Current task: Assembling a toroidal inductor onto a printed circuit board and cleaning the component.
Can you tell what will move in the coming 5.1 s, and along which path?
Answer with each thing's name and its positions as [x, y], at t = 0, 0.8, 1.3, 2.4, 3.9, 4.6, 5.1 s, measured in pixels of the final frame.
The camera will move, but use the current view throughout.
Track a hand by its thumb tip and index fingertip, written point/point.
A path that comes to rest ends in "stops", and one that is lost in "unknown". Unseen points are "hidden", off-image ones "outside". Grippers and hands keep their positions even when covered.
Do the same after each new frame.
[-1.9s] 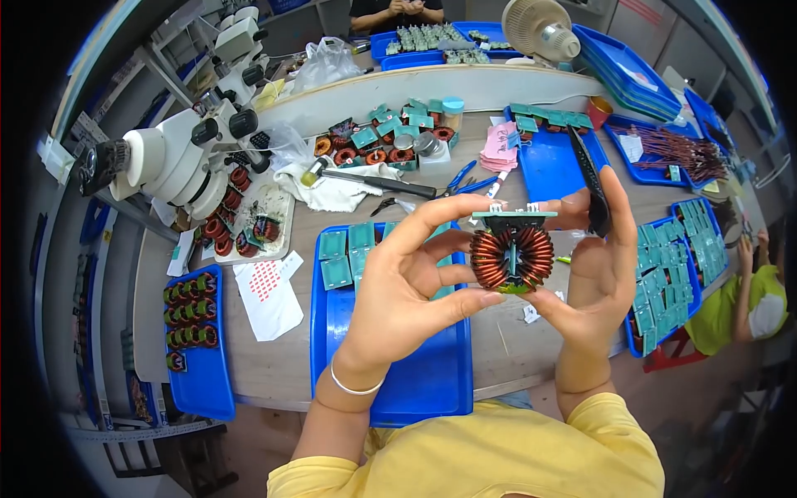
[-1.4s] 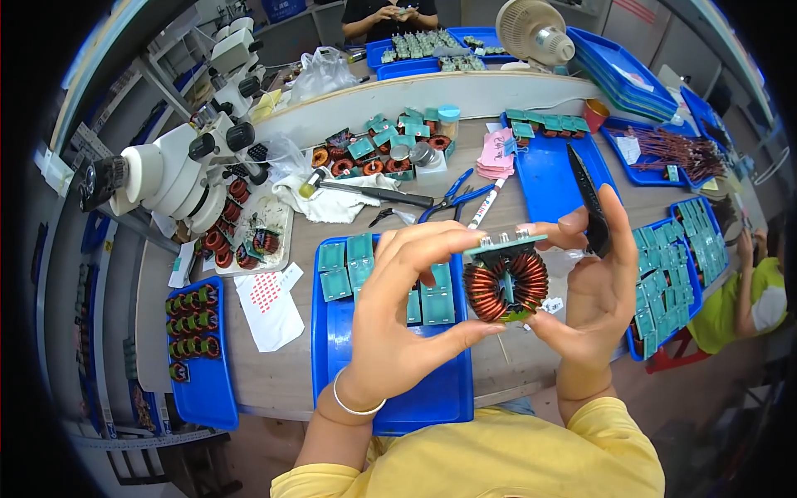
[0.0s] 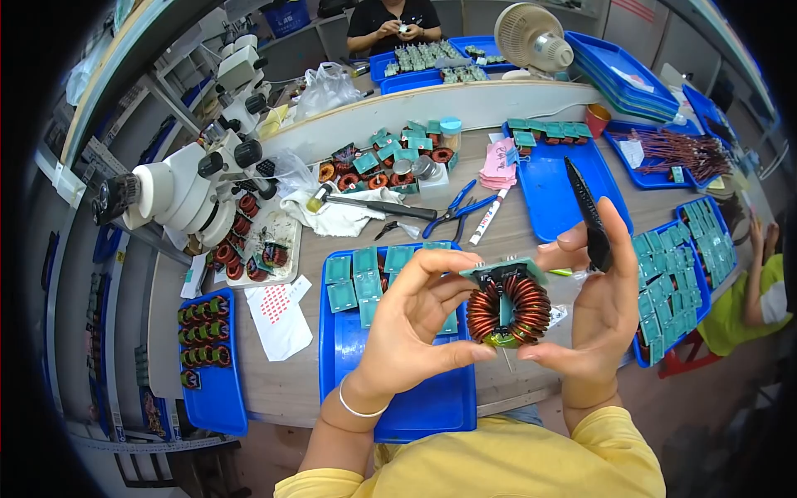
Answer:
copper toroidal inductor on green board: [508, 305] [505, 314] [487, 309] [483, 303] [500, 305] [503, 306] [482, 310]
black tweezers: [589, 218] [578, 225] [553, 225] [536, 226] [584, 229] [579, 223] [589, 303]
small clear plastic piece: [565, 288] [558, 291] [541, 280] [533, 282] [556, 284] [555, 283] hidden
right hand: [505, 351]/[598, 199] [499, 361]/[588, 203] [484, 349]/[556, 214] [488, 334]/[537, 216] [495, 343]/[595, 212] [494, 355]/[590, 204] [601, 336]/[602, 271]

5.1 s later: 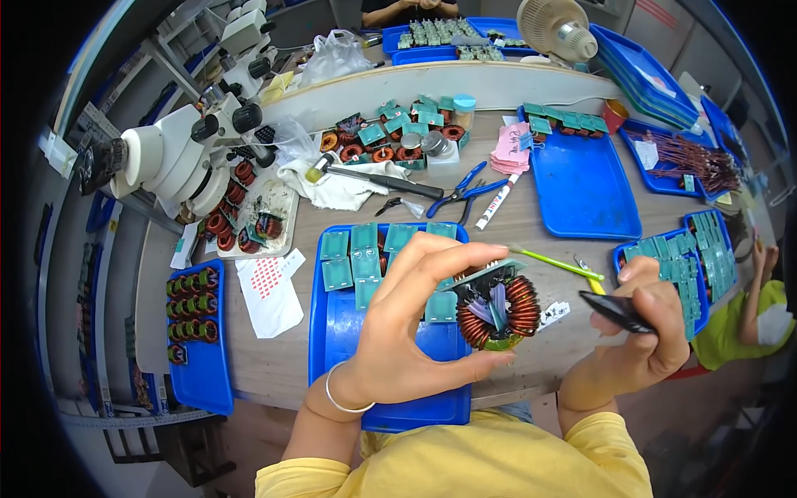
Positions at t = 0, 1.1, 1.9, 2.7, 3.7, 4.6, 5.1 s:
black tweezers: [618, 312] [558, 309] [559, 302] [557, 307] [554, 304] [541, 300] [536, 300]
left hand: [501, 361]/[492, 255] [504, 348]/[501, 261] [508, 348]/[507, 263] [507, 357]/[504, 262] [514, 379]/[506, 266] [515, 376]/[495, 267] [516, 371]/[494, 264]
right hand: [628, 350]/[634, 279] [543, 326]/[569, 305] [546, 316]/[571, 296] [545, 321]/[568, 303] [541, 319]/[563, 303] [532, 311]/[546, 300] [528, 322]/[545, 306]

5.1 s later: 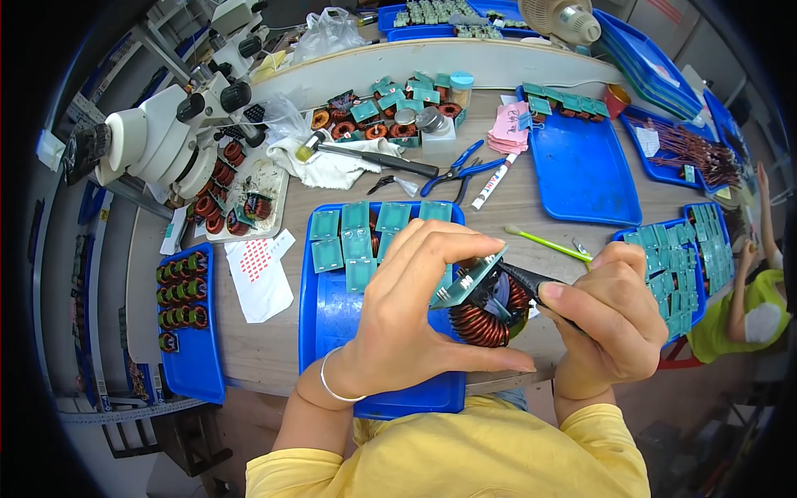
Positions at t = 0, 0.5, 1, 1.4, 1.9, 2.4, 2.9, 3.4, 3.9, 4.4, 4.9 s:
copper toroidal inductor on green board: [487, 303] [487, 302] [485, 302] [488, 304] [504, 290] [512, 299] [515, 294] [511, 288] [502, 290] [510, 282] [518, 274]
black tweezers: [539, 286] [540, 284] [538, 289] [537, 290] [618, 221] [591, 208] [599, 224] [599, 199] [577, 205] [617, 198] [599, 176]
small clear plastic piece: hidden hidden hidden hidden hidden [582, 274] [582, 275] [586, 267] [570, 272] [585, 272] [580, 256]
left hand: [516, 361]/[494, 245] [515, 365]/[494, 246] [515, 366]/[488, 244] [516, 368]/[495, 247] [521, 351]/[510, 237] [506, 348]/[511, 247] [503, 340]/[510, 226] [500, 351]/[480, 199] [498, 356]/[468, 190] [499, 346]/[473, 178] [486, 297]/[522, 249]
right hand: [531, 310]/[550, 293] [534, 307]/[554, 290] [538, 314]/[548, 290] [537, 321]/[544, 291] [570, 314]/[624, 213] [507, 343]/[596, 193] [501, 327]/[608, 204] [505, 349]/[609, 187] [498, 331]/[593, 187] [510, 326]/[630, 179] [512, 302]/[609, 161]

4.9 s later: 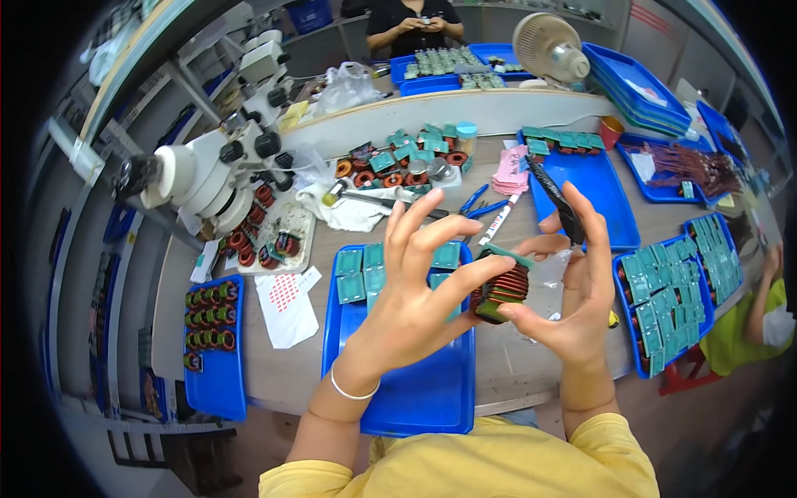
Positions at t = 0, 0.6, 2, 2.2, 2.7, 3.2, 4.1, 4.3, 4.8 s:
copper toroidal inductor on green board: [501, 286] [472, 345] [205, 362] stops
copper toroidal inductor on green board: [377, 306] [377, 306] [377, 306] [377, 306] [383, 307] [410, 310] [481, 321] [473, 332] [458, 336]
black tweezers: [559, 202] [526, 236] [541, 242] [538, 246] [537, 254] [529, 254] [555, 251] [543, 259] [533, 267]
small clear plastic piece: [549, 268] [517, 308] [542, 281] [537, 287] [533, 294] [532, 296] [529, 302] [520, 306] [507, 315]
left hand: [483, 312]/[504, 267] [468, 363]/[468, 310] [209, 372]/[196, 356] [205, 352]/[189, 334] [383, 320]/[380, 290] [418, 320]/[389, 265] [476, 360]/[474, 282] [471, 368]/[468, 289] [462, 381]/[443, 301]
right hand: [499, 310]/[567, 189] [492, 367]/[535, 207] [538, 262]/[545, 236] [533, 269]/[542, 241] [528, 277]/[539, 246] [510, 296]/[530, 245] [487, 362]/[560, 239] [481, 371]/[553, 246] [467, 379]/[539, 255]

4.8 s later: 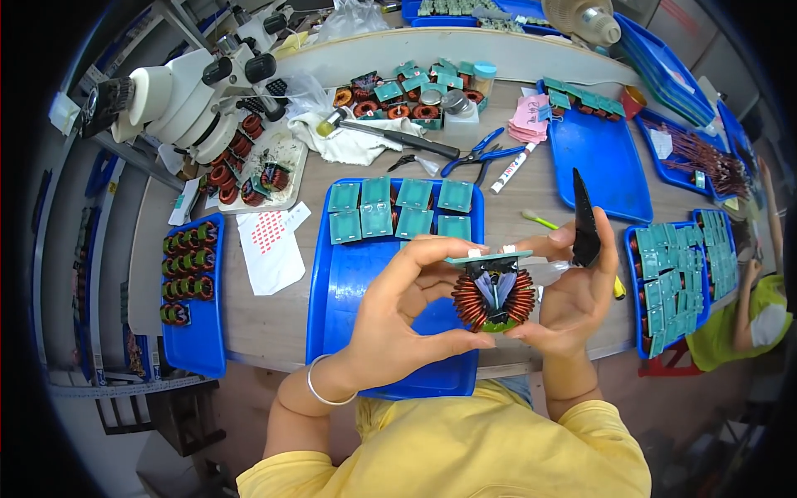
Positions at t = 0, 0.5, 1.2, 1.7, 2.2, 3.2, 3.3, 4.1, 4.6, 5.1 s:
copper toroidal inductor on green board: [494, 294] [497, 301] [506, 299] [508, 305] [497, 301] [479, 283] [480, 285] [474, 291] [474, 289] [481, 294]
black tweezers: [584, 219] [598, 241] [604, 245] [609, 261] [583, 242] [555, 302] [552, 306] [528, 298] stops
small clear plastic piece: [548, 273] [554, 280] [563, 286] [565, 289] [551, 280] hidden hidden hidden hidden hidden
left hand: [485, 348]/[473, 248] [485, 350]/[480, 257] [491, 352]/[481, 240] [485, 352]/[507, 257] [490, 355]/[485, 255] [480, 330]/[468, 242] [481, 328]/[473, 245] [483, 325]/[483, 256] [483, 325]/[481, 254] [486, 329]/[486, 258]
right hand: [491, 345]/[591, 206] [493, 355]/[607, 227] [486, 375]/[611, 232] [487, 373]/[626, 243] [489, 369]/[598, 226] [546, 319]/[567, 293] [542, 324]/[565, 294] [519, 316]/[539, 289] unknown

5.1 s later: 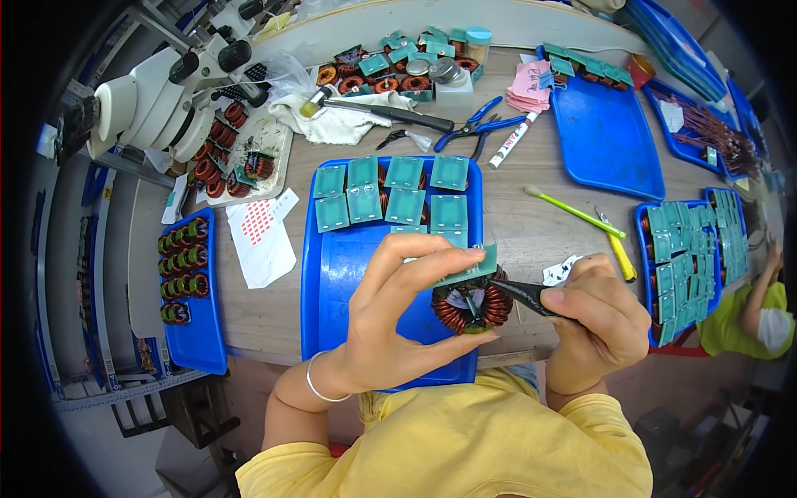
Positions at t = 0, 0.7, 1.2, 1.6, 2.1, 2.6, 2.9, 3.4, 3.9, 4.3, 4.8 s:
copper toroidal inductor on green board: [472, 295] [473, 306] [472, 306] [468, 303] [465, 301] [465, 302] [465, 302] [484, 298] [498, 310] [483, 308] [462, 303]
black tweezers: [529, 296] [527, 294] [526, 291] [525, 290] [520, 293] [513, 292] [509, 292] [579, 229] [587, 249] [557, 229] [540, 217]
small clear plastic piece: hidden hidden hidden hidden hidden hidden hidden hidden [561, 287] [539, 277] [535, 268]
left hand: [480, 330]/[476, 255] [484, 342]/[478, 256] [483, 340]/[480, 255] [482, 338]/[475, 249] [480, 333]/[474, 244] [478, 340]/[467, 251] [482, 336]/[472, 250] [486, 342]/[468, 252] [483, 360]/[484, 266] [489, 352]/[483, 250] [477, 353]/[465, 250]
right hand: [525, 311]/[544, 287] [523, 311]/[543, 290] [521, 306]/[540, 286] [520, 304]/[535, 287] [515, 310]/[532, 289] [512, 309]/[522, 290] [509, 315]/[515, 295] [514, 356]/[586, 220] [488, 356]/[583, 244] [475, 353]/[557, 220] [483, 360]/[548, 207]

